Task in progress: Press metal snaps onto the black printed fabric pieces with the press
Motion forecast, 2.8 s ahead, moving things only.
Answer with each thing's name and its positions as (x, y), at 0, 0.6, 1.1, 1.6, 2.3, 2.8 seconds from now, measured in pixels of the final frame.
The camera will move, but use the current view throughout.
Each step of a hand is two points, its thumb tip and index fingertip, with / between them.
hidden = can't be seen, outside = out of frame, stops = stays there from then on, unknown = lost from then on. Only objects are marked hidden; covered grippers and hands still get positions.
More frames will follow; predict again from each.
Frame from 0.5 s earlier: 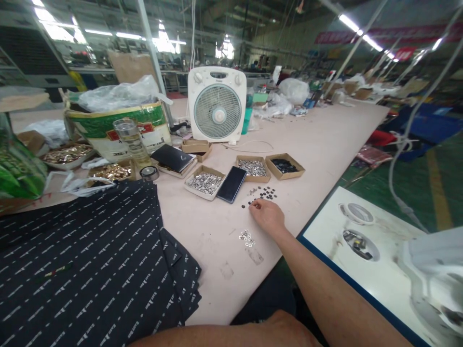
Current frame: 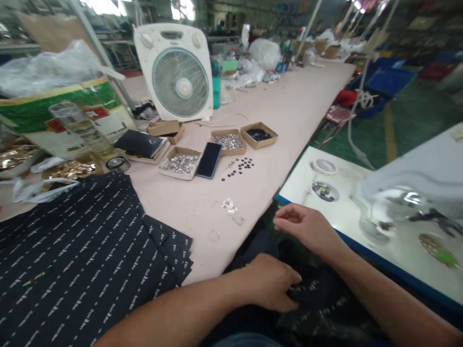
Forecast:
black printed fabric piece: (318, 301) outside outside outside outside outside
small black snap cap: (260, 221) outside outside outside hidden hidden
left hand: (298, 309)/(286, 294) outside outside outside outside outside
right hand: (274, 220)/(276, 220) outside outside outside outside outside

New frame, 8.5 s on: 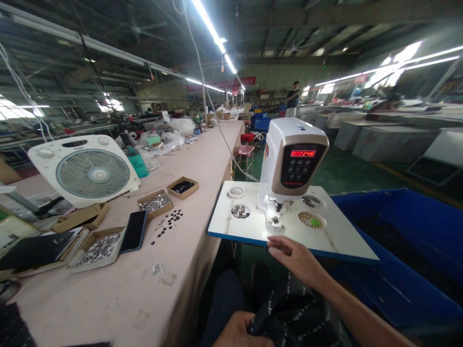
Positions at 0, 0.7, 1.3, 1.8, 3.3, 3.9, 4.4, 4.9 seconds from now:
black printed fabric piece: (293, 310) (293, 340) (283, 300) (280, 248) (275, 242) stops
left hand: outside (280, 303)/(268, 295) (282, 269)/(273, 267) (282, 224)/(278, 224) (282, 217)/(272, 218) (271, 217)/(268, 215) stops
right hand: (271, 248)/(268, 238) (282, 291)/(282, 297) (283, 260)/(289, 271) (280, 218)/(282, 226) (279, 212)/(276, 216) (279, 213)/(278, 217) (279, 213)/(279, 218) (282, 211)/(276, 213)

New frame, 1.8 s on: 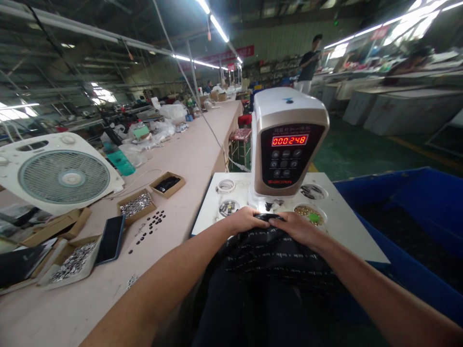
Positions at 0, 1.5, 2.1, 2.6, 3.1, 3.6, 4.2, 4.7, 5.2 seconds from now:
black printed fabric piece: (268, 255) (264, 245) (262, 247) (264, 246) (264, 246) (267, 254) (265, 266) (271, 268) (265, 298)
left hand: (270, 227)/(267, 226) (272, 218)/(262, 217) (261, 216)/(258, 213) (259, 216)/(258, 214) (258, 213)/(257, 214) (265, 215)/(261, 209) (264, 216)/(265, 210) (261, 218)/(263, 211) (256, 255)/(251, 236)
right hand: (269, 220)/(272, 228) (271, 210)/(268, 213) (271, 210)/(271, 214) (271, 210)/(271, 215) (275, 208)/(268, 210) (275, 206)/(273, 216) (271, 214)/(266, 212) (272, 215)/(266, 214) (266, 246)/(258, 242)

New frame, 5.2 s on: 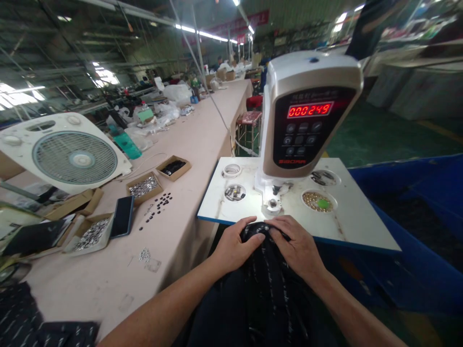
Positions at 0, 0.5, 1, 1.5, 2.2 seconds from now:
black printed fabric piece: (269, 275) (227, 338) outside (192, 340) (198, 344)
left hand: (261, 235)/(257, 218) (220, 296)/(225, 280) (203, 311)/(217, 305) (196, 310)/(213, 294) (207, 313)/(210, 318)
right hand: (272, 228)/(264, 224) (238, 277)/(228, 272) (218, 288)/(209, 281) (208, 296)/(204, 296) (216, 300)/(214, 305)

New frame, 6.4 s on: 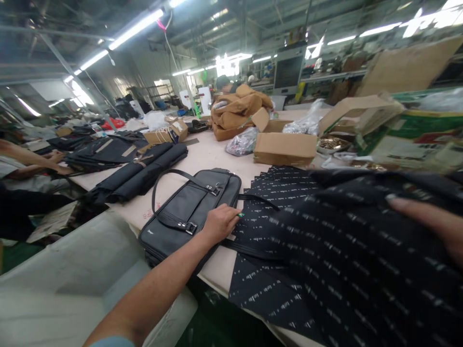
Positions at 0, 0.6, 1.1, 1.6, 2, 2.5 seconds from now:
black printed fabric piece: (320, 261) (259, 207) (251, 206) stops
left hand: (238, 217)/(241, 214) (245, 223)/(244, 220) (245, 225)/(244, 221) (245, 226)/(242, 223) (246, 228)/(242, 225) (243, 225)/(240, 226)

